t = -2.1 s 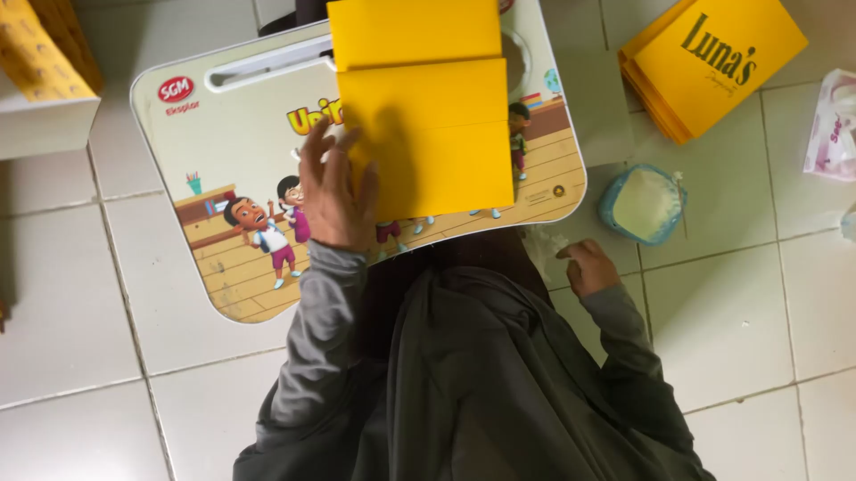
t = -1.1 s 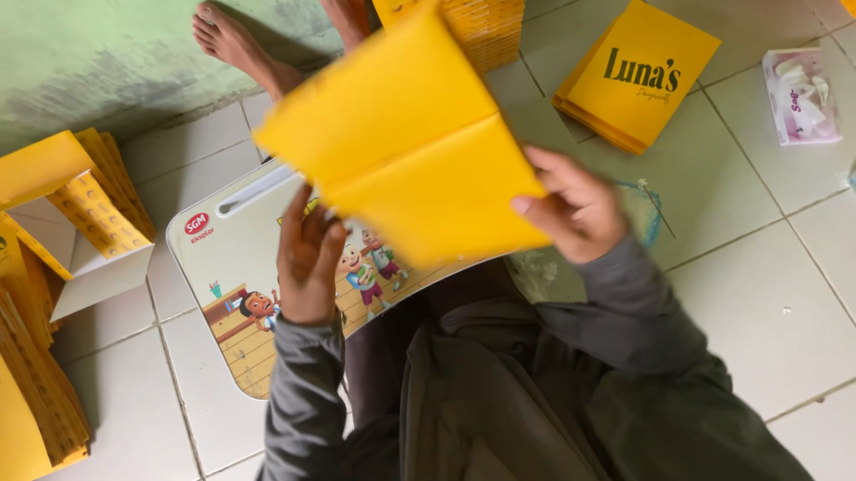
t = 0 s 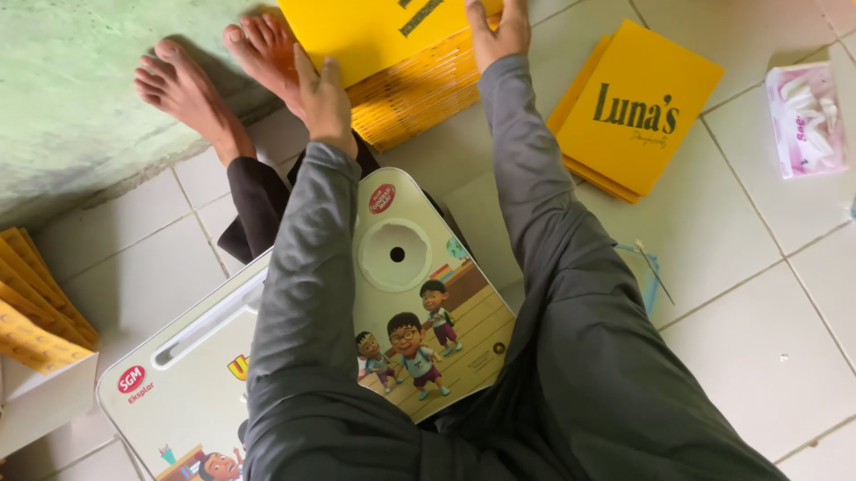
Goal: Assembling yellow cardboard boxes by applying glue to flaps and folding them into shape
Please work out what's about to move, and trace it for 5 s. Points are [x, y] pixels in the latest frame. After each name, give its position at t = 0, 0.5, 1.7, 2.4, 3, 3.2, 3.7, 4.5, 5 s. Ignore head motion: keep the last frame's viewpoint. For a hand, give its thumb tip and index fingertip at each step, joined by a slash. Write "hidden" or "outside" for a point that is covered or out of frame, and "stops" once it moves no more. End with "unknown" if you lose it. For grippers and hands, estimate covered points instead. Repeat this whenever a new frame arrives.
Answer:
folded yellow Luna's box: [379, 27] [342, 54] [342, 54] [342, 54] hidden hidden hidden hidden hidden
yellow Luna's box with white inner flaps: [638, 110] [638, 110] [630, 136] [731, 279] [353, 356] [349, 359] [372, 362] [369, 369] [381, 358]
left hand: [300, 44]/[228, 34] [290, 59]/[233, 37] [577, 154]/[561, 146] [540, 221]/[540, 159] [381, 420]/[316, 350] [348, 409]/[309, 351] [288, 265]/[219, 266] [252, 400]/[278, 315] [444, 348]/[416, 306]
right hand: [475, 2]/outside [563, 32]/outside [634, 187]/[647, 183] [771, 346]/[812, 323] [457, 362]/[440, 351] [451, 348]/[439, 321] [490, 459]/[454, 424] [465, 366]/[497, 298] [480, 347]/[493, 304]

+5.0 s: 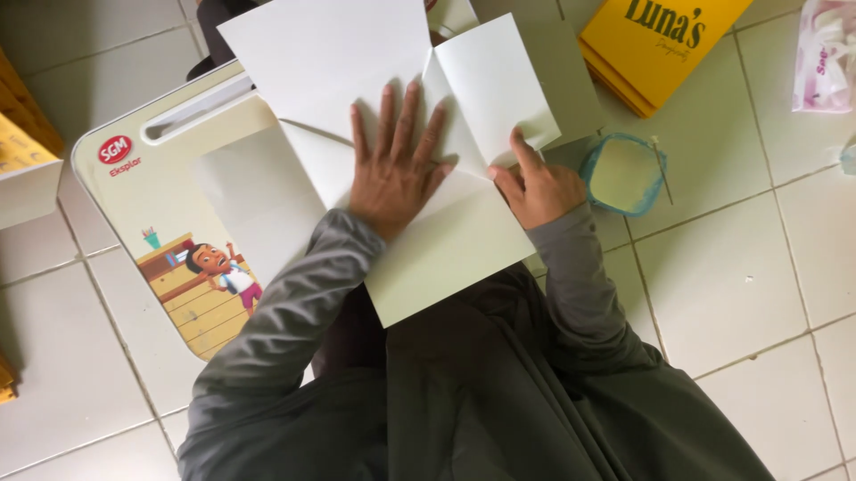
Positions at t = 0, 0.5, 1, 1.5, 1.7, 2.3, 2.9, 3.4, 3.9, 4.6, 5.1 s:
yellow Luna's box with white inner flaps: [395, 158] [406, 148] [402, 148] [397, 149] [394, 147] [373, 157] [388, 148] stops
grey cardboard insert sheet: [554, 92] [554, 92] [554, 92] [575, 89] [617, 41] [362, 157] [372, 153] stops
left hand: [459, 160]/[442, 103] [477, 164]/[456, 94] [476, 165]/[459, 96] [385, 197]/[364, 150] [363, 210]/[343, 169] [298, 201]/[280, 167] [360, 205]/[324, 161] stops
right hand: [492, 172]/[513, 130] [507, 179]/[524, 134] [523, 145]/[542, 111] [551, 133]/[565, 109] [658, 91]/[669, 63] [470, 180]/[444, 191] [489, 182]/[456, 184] [482, 183]/[453, 179] [490, 175]/[452, 153] [494, 174]/[460, 158] [493, 177]/[459, 160]

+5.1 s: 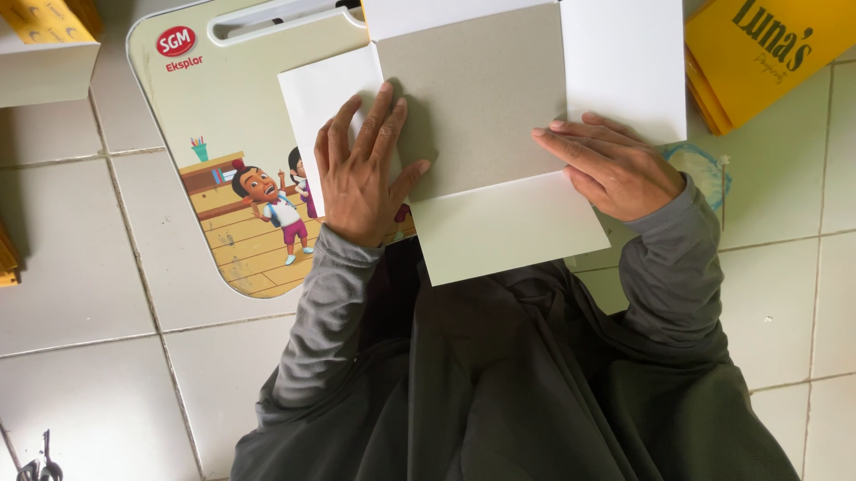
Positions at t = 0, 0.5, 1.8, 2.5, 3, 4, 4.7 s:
yellow Luna's box with white inner flaps: [473, 103] [472, 101] [470, 94] [478, 96] [502, 107] [499, 95] [503, 93]
grey cardboard insert sheet: [473, 103] [472, 101] [473, 91] [478, 96] [502, 107] [499, 95] [503, 93]
left hand: [430, 162]/[402, 99] [429, 162]/[402, 102] [556, 141]/[552, 62] [561, 135]/[566, 73] [579, 151]/[586, 76] [578, 144]/[582, 67] [582, 144]/[585, 66]
right hand: [570, 160]/[545, 134] [569, 164]/[539, 137] [652, 111]/[662, 84] [786, 253]/[806, 251] [751, 215]/[734, 209] [700, 176]/[695, 174] [715, 183]/[707, 184]

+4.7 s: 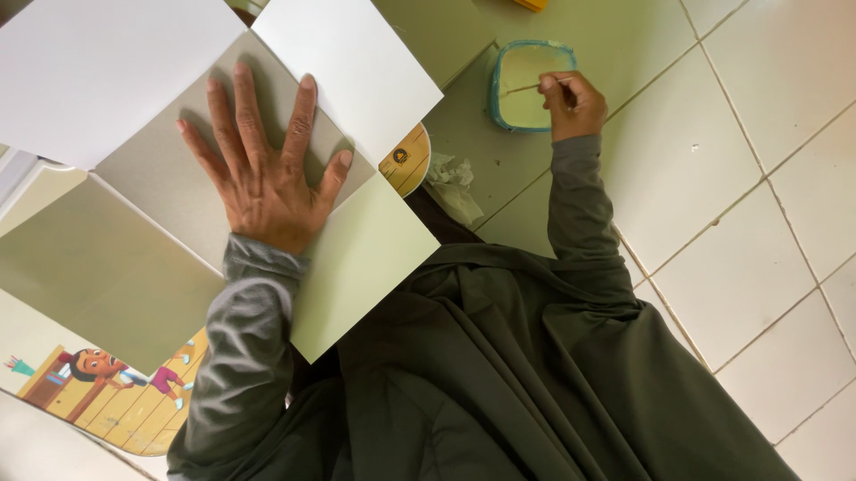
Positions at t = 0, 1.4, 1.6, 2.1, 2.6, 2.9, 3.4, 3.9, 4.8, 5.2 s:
wooden glue applicator stick: [532, 87] outside [236, 43] outside outside outside outside [500, 60] [532, 76] [532, 91]
right hand: [545, 77]/[542, 79] outside [269, 17]/[270, 15] outside outside outside outside [582, 37]/[583, 27] [556, 76]/[548, 71] [561, 90]/[556, 85]

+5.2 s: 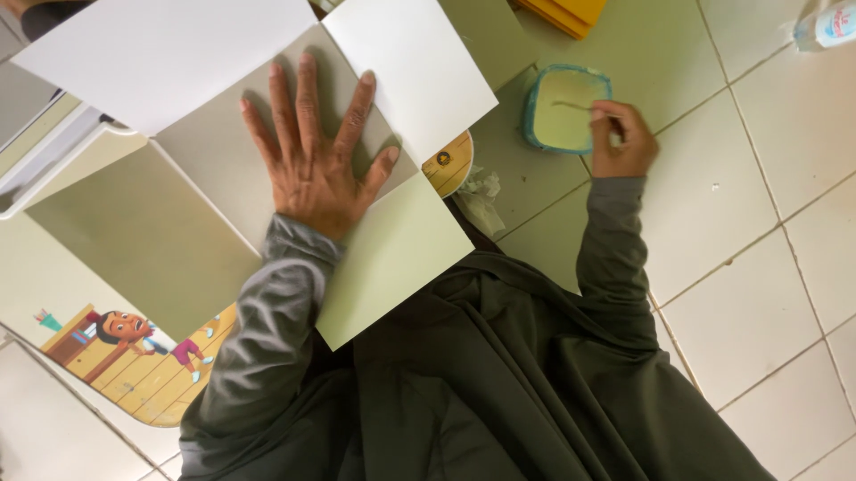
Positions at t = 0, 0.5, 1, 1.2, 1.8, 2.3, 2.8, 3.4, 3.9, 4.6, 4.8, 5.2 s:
wooden glue applicator stick: [578, 107] [530, 108] [463, 19] [489, 68] [457, 21] [511, 108] outside [498, 69] outside [604, 94] [604, 103] [579, 101]
right hand: [601, 111]/[596, 106] [573, 108]/[564, 108] [496, 13]/[488, 13] [531, 61]/[515, 68] [487, 17]/[472, 19] [542, 107]/[526, 112] outside [524, 67]/[513, 68] outside [652, 110]/[652, 100] [636, 98]/[632, 95] [592, 94]/[588, 95]

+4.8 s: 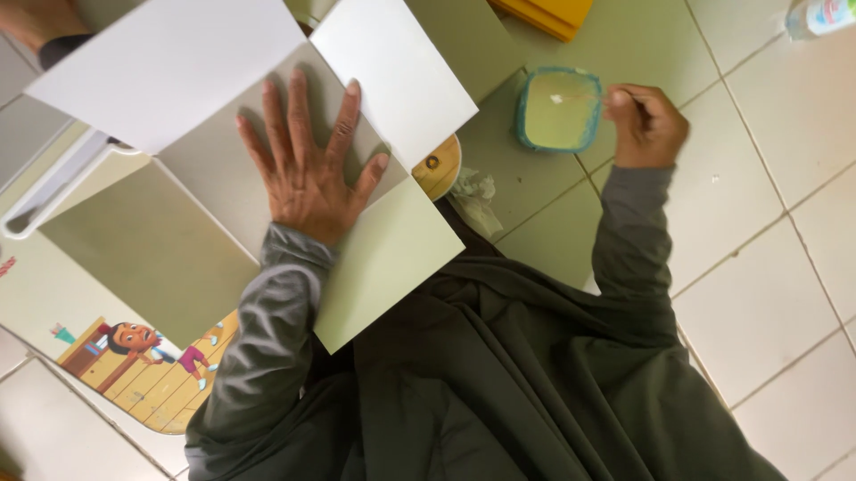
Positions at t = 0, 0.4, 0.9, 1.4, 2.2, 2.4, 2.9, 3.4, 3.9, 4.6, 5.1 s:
wooden glue applicator stick: [586, 98] [565, 98] [577, 97] [550, 125] [484, 137] [487, 135] [486, 134] [443, 174] [437, 173] [432, 179] [486, 131]
right hand: [617, 91]/[614, 88] [578, 91]/[575, 92] [602, 89]/[595, 92] [571, 115]/[565, 119] [517, 141]/[516, 138] [516, 139]/[512, 137] [516, 140]/[512, 139] [480, 178]/[468, 178] [461, 184]/[456, 180] [455, 183]/[447, 182] [509, 138]/[507, 133]

